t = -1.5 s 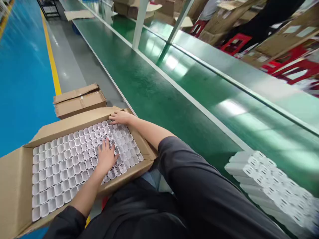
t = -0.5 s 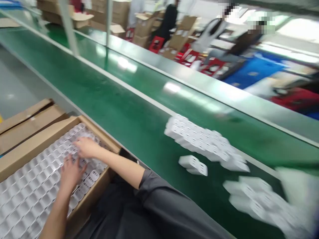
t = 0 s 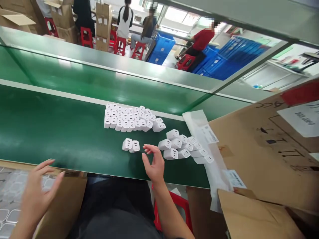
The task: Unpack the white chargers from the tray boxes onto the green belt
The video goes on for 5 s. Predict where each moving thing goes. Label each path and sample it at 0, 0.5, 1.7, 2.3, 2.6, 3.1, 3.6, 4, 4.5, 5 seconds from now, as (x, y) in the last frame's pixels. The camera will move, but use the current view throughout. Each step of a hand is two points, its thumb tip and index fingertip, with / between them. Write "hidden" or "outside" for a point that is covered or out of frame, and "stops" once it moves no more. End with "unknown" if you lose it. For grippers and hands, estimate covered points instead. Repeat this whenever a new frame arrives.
row of four white chargers: (131, 145) (131, 147) (130, 138) (129, 139) (129, 139) (130, 140) (130, 144) (129, 145) (127, 145) (127, 145)
white charger: (171, 154) (171, 154) (171, 154) (160, 149) (162, 148) (164, 146) stops
left hand: (74, 170)/(68, 163) (139, 150)/(139, 142) (133, 144)/(129, 131) (131, 144)/(127, 133) (130, 143)/(127, 134) (131, 146)/(129, 138) (132, 148)/(130, 136) (132, 150)/(132, 135) (123, 150)/(129, 132) (120, 149)/(129, 133)
right hand: (143, 153)/(142, 147) (162, 141)/(161, 130) (145, 142)/(143, 130) (166, 150)/(160, 145) (152, 144)/(143, 135) (141, 144)/(142, 134) (135, 147)/(132, 137) (139, 150)/(134, 136) (138, 149)/(133, 137) (135, 148)/(132, 138)

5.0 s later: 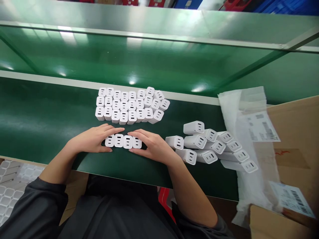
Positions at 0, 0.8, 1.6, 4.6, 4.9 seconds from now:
row of four white chargers: (123, 141) (129, 144) (72, 158) hidden hidden
left hand: (112, 148)/(124, 129) (132, 152)/(132, 135) (61, 140)/(83, 143) unknown
right hand: (131, 148)/(127, 135) (134, 152)/(128, 128) (75, 176)/(59, 153) unknown

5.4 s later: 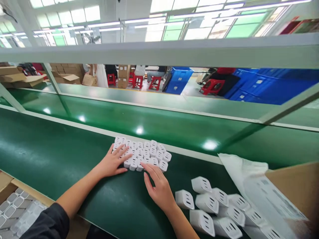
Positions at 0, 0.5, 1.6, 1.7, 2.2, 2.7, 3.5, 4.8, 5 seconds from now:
row of white chargers: (130, 163) (130, 165) (129, 170) (129, 170) (129, 170) (127, 171) (124, 172) (127, 170) (128, 170)
left hand: (125, 169)/(131, 153) (124, 167)/(133, 156) (127, 179)/(135, 159) (127, 178)/(134, 159) (127, 176)/(130, 159) (125, 180)/(126, 159) (111, 175)/(128, 160) (118, 167)/(125, 163) (117, 169)/(124, 159)
right hand: (146, 172)/(139, 162) (138, 175)/(132, 164) (141, 178)/(139, 166) stops

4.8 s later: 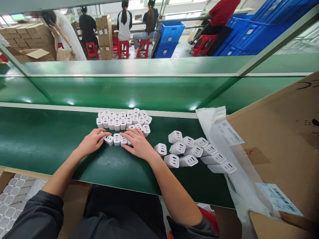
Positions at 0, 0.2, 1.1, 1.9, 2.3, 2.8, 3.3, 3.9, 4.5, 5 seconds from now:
row of white chargers: (113, 139) (114, 139) (114, 140) (113, 143) (116, 143) (118, 141) (120, 142) (117, 140) (117, 143) (117, 144)
left hand: (103, 138)/(110, 135) (103, 140)/(108, 131) (108, 142)/(111, 136) (110, 148)/(113, 134) (118, 151)/(118, 133) (119, 148)/(118, 133) (122, 147)/(122, 135) (120, 145)/(118, 134) (120, 147)/(118, 137) (120, 149)/(119, 138)
right hand: (124, 144)/(120, 135) (124, 144)/(120, 135) (124, 143)/(119, 136) (121, 146)/(117, 138) (126, 147)/(122, 134) (131, 146)/(128, 135) (127, 148)/(130, 137) (127, 139)/(126, 134) (127, 149)/(120, 138) (120, 150)/(120, 137)

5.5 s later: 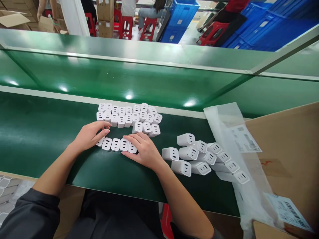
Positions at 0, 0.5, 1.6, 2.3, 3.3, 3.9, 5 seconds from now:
row of white chargers: (112, 144) (112, 144) (112, 145) (112, 145) (113, 147) (116, 147) (105, 142)
white charger: (133, 148) (132, 147) (132, 148) (129, 145) (167, 151) (172, 149) (172, 149)
white charger: (138, 127) (138, 127) (138, 127) (138, 127) (138, 127) (138, 127) (128, 138)
white charger: (146, 128) (146, 128) (146, 128) (146, 128) (146, 128) (146, 128) (139, 145)
left hand: (108, 129)/(111, 127) (103, 150)/(111, 132) (99, 153)/(112, 137) (116, 156)/(122, 136) (118, 155)/(123, 139) (123, 153)/(125, 138) (124, 154)/(129, 139)
right hand: (122, 151)/(123, 138) (123, 151)/(121, 138) (122, 151)/(121, 137) (129, 149)/(130, 136) (163, 152)/(161, 141) (128, 150)/(124, 140) (135, 150)/(137, 136)

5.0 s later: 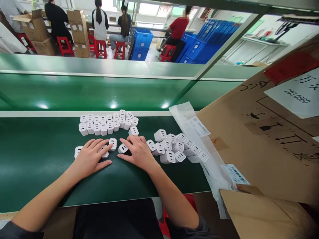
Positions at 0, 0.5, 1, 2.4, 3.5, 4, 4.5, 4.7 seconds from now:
white charger: (113, 144) (114, 147) (117, 151) (112, 156) stops
white charger: (123, 148) (125, 148) (125, 148) (120, 155) (137, 145) stops
white charger: (133, 131) (133, 132) (132, 146) (128, 157) (145, 142) stops
left hand: (111, 160)/(113, 145) (112, 163)/(115, 150) (111, 163)/(117, 151) (110, 161)/(116, 149) (109, 161)/(116, 148) stops
right hand: (120, 153)/(120, 141) (130, 141)/(129, 132) (135, 150)/(129, 142) (125, 160)/(119, 146) (140, 149)/(139, 133) (140, 150)/(138, 136) stops

